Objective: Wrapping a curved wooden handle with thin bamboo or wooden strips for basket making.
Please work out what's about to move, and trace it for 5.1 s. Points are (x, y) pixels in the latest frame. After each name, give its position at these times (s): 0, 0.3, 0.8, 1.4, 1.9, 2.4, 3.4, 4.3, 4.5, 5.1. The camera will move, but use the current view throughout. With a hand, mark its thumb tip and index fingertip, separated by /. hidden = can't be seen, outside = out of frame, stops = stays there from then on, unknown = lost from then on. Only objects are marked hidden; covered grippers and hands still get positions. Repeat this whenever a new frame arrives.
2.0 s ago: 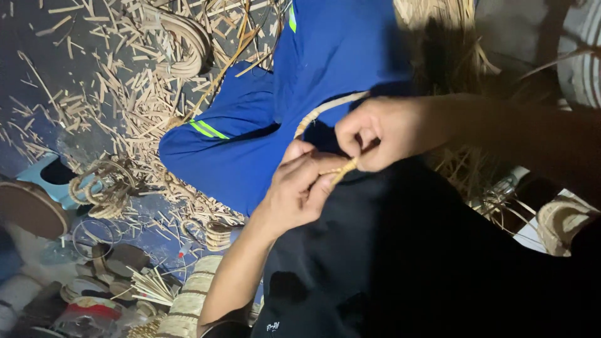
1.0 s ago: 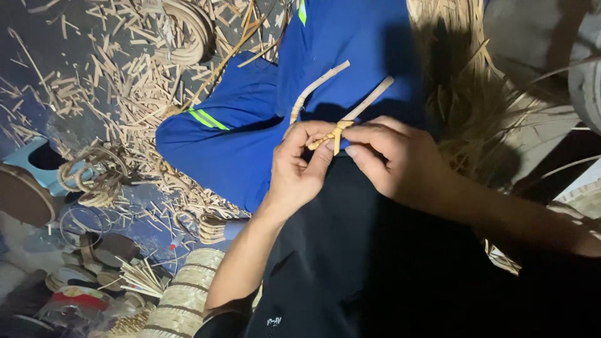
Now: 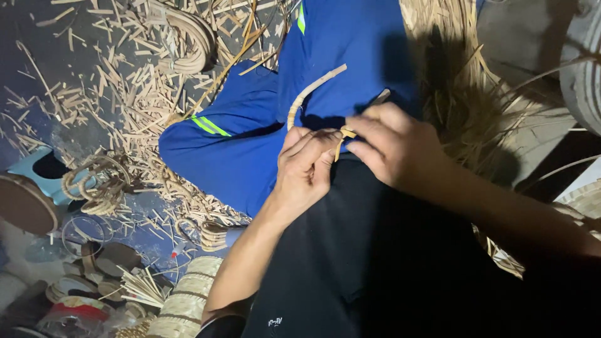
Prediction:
curved wooden handle: (293, 124) (293, 127) (291, 121) (269, 123) (252, 129) (302, 239) (297, 240) (323, 221) (325, 224) (289, 257)
thin yellow bamboo strip: (341, 141) (340, 144) (336, 142) (322, 136) (312, 128) (280, 237) (281, 221) (304, 211) (307, 211) (299, 232)
left hand: (332, 145)/(339, 137) (335, 144)/(338, 132) (330, 145)/(334, 130) (318, 149)/(314, 137) (313, 157)/(305, 142) (262, 243)/(275, 228) (257, 234)/(272, 224) (270, 228)/(283, 221) (274, 227)/(285, 218) (273, 241)/(293, 234)
right hand: (353, 144)/(351, 124) (351, 141)/(350, 130) (349, 140)/(348, 141) (331, 131)/(327, 128) (328, 122)/(323, 118) (297, 232)/(304, 223) (299, 219)/(302, 210) (330, 206)/(351, 194) (329, 210)/(354, 193) (316, 240)/(339, 225)

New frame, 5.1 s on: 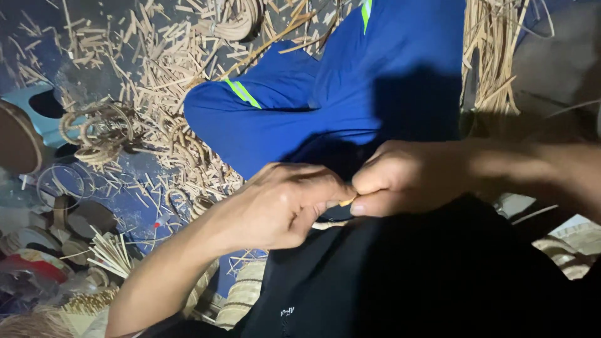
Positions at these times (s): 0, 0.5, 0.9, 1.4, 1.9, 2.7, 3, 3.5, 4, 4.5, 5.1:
curved wooden handle: (331, 224) (373, 200) (348, 199) (361, 232) (357, 216) (352, 243) (356, 250) (354, 219) (346, 221) (351, 170) (367, 184)
thin yellow bamboo strip: (347, 201) (351, 183) (351, 197) (365, 231) (354, 198) (355, 239) (360, 243) (342, 202) (340, 207) (340, 174) (367, 186)
left hand: (321, 204)/(348, 198) (341, 197)/(348, 181) (349, 207)/(347, 195) (362, 234)/(353, 220) (334, 205)/(346, 183) (341, 246)/(349, 230) (343, 254)/(348, 238) (335, 217)/(333, 195) (333, 218)/(337, 204) (316, 179)/(316, 161) (339, 193)/(328, 172)
right hand: (360, 213)/(380, 204) (365, 195)/(385, 196) (364, 215)/(391, 203) (372, 249)/(396, 239) (362, 209)/(390, 195) (364, 249)/(391, 235) (369, 261)/(396, 243) (363, 204)/(369, 199) (357, 213)/(374, 206) (344, 181)/(350, 175) (373, 206)/(352, 171)

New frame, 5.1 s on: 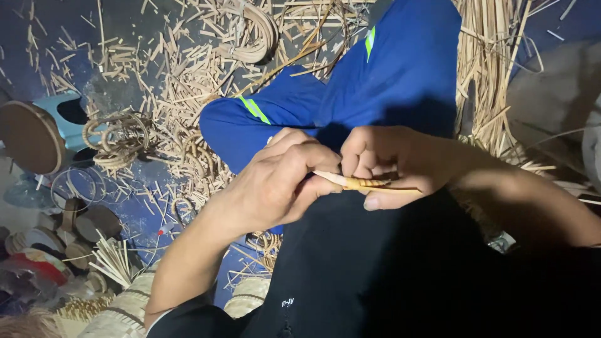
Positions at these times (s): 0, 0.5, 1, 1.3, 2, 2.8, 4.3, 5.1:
curved wooden handle: (364, 183) (376, 196) (378, 206) (368, 255) (392, 196) (397, 203) (392, 231) (390, 225)
thin yellow bamboo strip: (364, 185) (362, 141) (361, 178) (372, 253) (365, 165) (371, 165) (394, 230) (393, 224)
left hand: (338, 188)/(330, 166) (343, 151)/(348, 138) (349, 190)/(357, 169) (357, 274)/(352, 254) (356, 168)/(362, 149) (354, 173)/(354, 163) (377, 208)/(369, 207) (370, 206)/(355, 204)
right hand: (369, 207)/(351, 173) (365, 152)/(355, 144) (376, 183)/(391, 167) (378, 275)/(404, 257) (372, 162)/(382, 168) (375, 176)/(368, 164) (411, 255)/(444, 241) (410, 256)/(456, 251)

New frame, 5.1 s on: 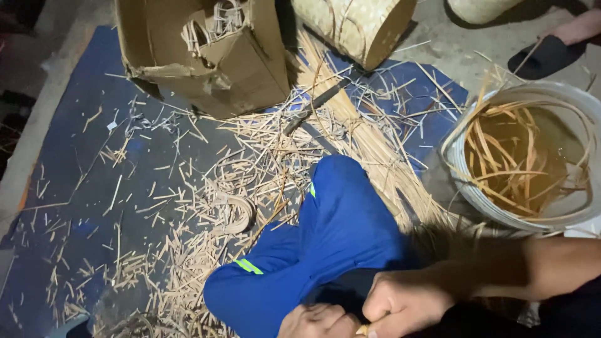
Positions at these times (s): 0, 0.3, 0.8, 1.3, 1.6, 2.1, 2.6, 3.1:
curved wooden handle: (362, 331) (327, 242) (308, 229) (312, 233) (311, 224) (304, 231) (281, 235) (262, 228)
thin yellow bamboo strip: (363, 330) (318, 260) (305, 237) (291, 249) (293, 243) (285, 244) (264, 246) (265, 238)
left hand: (350, 329)/(336, 332) (309, 281)/(308, 265) (311, 272)/(306, 250) (291, 269)/(292, 251) (285, 261)/(289, 242) (284, 259)/(284, 249) (260, 267)/(259, 267) (271, 263)/(266, 248)
right hand: outside/(404, 323) (333, 259)/(332, 250) (301, 261)/(303, 259) (308, 246)/(299, 233) (315, 225)/(309, 222) (309, 232)/(302, 228) (404, 223)/(409, 218) (440, 270)/(452, 265)

